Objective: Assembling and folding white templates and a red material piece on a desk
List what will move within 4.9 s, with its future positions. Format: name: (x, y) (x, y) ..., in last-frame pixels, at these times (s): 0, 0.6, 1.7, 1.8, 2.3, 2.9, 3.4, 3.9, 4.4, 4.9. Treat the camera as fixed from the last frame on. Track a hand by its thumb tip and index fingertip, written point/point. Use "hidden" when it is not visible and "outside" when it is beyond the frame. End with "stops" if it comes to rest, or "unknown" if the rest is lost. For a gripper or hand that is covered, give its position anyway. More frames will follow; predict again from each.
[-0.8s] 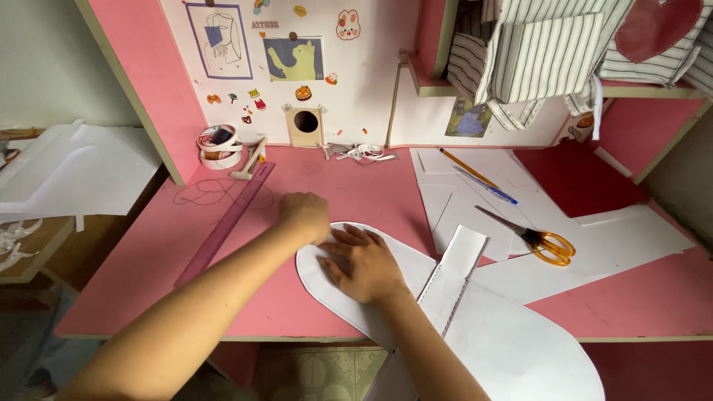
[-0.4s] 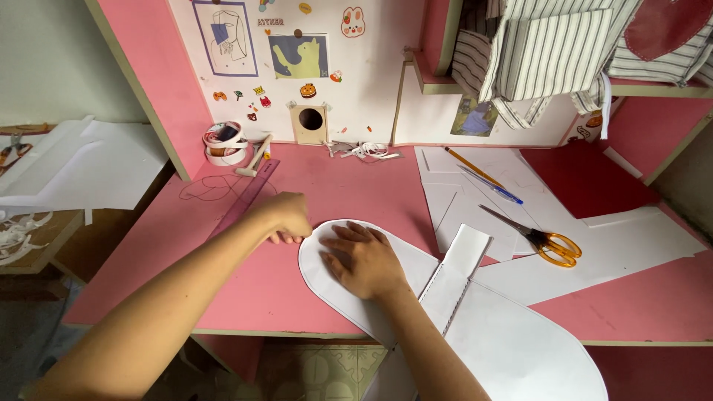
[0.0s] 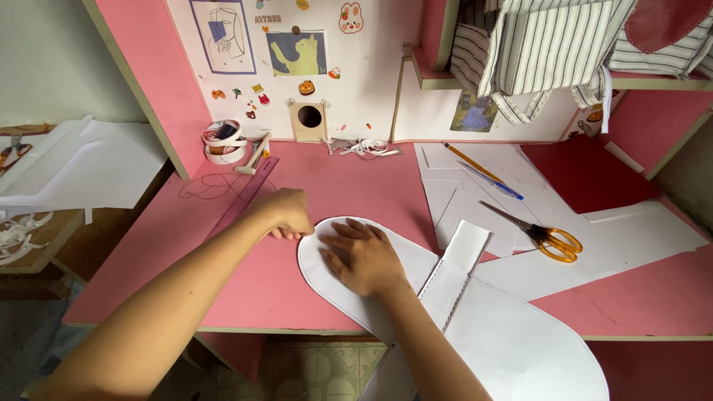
left hand: (306, 235)/(299, 228) (302, 238)/(298, 229) (304, 240)/(300, 237) (303, 241)/(300, 237) (307, 236)/(307, 230) (301, 245)/(296, 241) (300, 245)/(294, 246) (300, 248)/(293, 245) (300, 249)/(291, 254) (299, 252)/(298, 241)

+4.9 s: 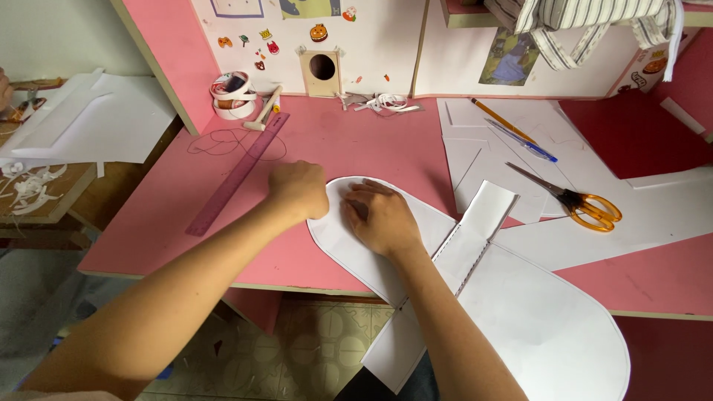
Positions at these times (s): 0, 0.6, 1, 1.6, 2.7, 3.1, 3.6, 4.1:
left hand: (307, 210)/(306, 198) (309, 208)/(302, 208) (307, 208)/(302, 209) (307, 212)/(306, 213) (305, 215)/(303, 211) (304, 215)/(300, 215) (301, 218)/(297, 223) (293, 218)/(299, 207)
right hand: (346, 208)/(344, 199) (348, 207)/(345, 198) (349, 208)/(346, 200) (350, 207)/(347, 201) (352, 205)/(351, 198) (352, 205)/(351, 199) (346, 213)/(340, 204) (331, 216)/(324, 200)

